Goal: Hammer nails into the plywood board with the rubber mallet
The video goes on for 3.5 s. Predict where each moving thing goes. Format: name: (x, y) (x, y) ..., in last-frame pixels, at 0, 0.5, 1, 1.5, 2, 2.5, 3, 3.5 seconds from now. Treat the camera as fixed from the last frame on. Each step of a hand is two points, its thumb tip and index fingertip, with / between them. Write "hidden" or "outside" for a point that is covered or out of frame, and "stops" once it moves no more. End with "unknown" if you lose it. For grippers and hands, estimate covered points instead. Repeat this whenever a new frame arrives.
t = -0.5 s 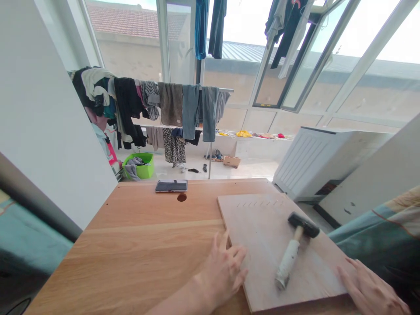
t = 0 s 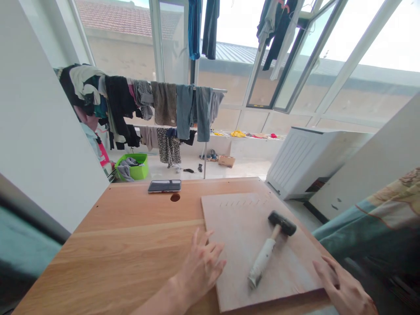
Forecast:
plywood board: (257, 245) (200, 253) (195, 255) stops
small bunch of nails: (227, 206) (227, 206) (163, 209) (166, 208) (169, 206) (179, 204) (172, 229) (172, 229)
small bunch of nails: (255, 203) (255, 203) (214, 203) (206, 204) (200, 204) (194, 200) (187, 223) (187, 223)
left hand: (225, 262)/(226, 251) (148, 267)/(154, 256) (164, 215)/(167, 207) (169, 210)/(172, 210) (175, 208)/(177, 207) (184, 208)/(187, 208) (182, 214)/(183, 203) (136, 280)/(141, 264)
right hand: (318, 263)/(320, 259) (270, 273)/(267, 260) (216, 204)/(216, 200) (205, 207)/(205, 203) (197, 206)/(198, 204) (192, 203)/(193, 202) (195, 212)/(191, 212) (240, 239)/(239, 227)

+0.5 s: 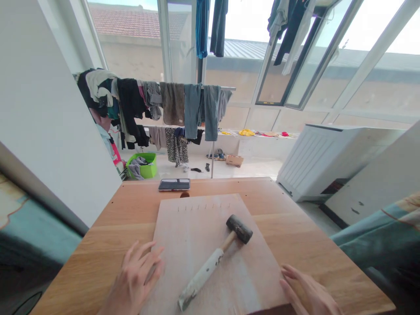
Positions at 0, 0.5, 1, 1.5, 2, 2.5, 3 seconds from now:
small bunch of nails: (186, 208) (176, 208) (179, 207) (183, 204) (191, 202) (185, 226) (185, 226)
small bunch of nails: (220, 207) (226, 203) (217, 203) (210, 203) (204, 199) (198, 221) (198, 221)
left hand: (160, 262)/(166, 252) (175, 212)/(177, 205) (179, 208)/(182, 208) (185, 206)/(187, 206) (193, 206)/(197, 206) (193, 212)/(193, 202) (149, 274)/(154, 260)
right hand: (285, 277)/(281, 263) (226, 203)/(225, 200) (215, 206)/(215, 202) (207, 205)/(207, 203) (202, 202)/(203, 200) (205, 210)/(201, 211) (252, 240)/(251, 228)

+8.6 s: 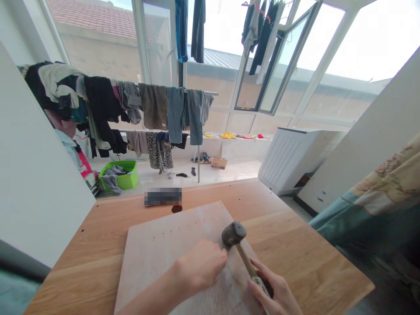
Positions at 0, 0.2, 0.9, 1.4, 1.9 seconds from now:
left hand: (214, 268)/(217, 268) (212, 254)/(216, 256) (209, 222)/(214, 216) (213, 215)/(217, 215) (211, 219)/(215, 220)
right hand: (250, 280)/(243, 260) (250, 278)/(243, 260) (250, 280)/(243, 260) (250, 279)/(243, 259) (243, 264)/(237, 262)

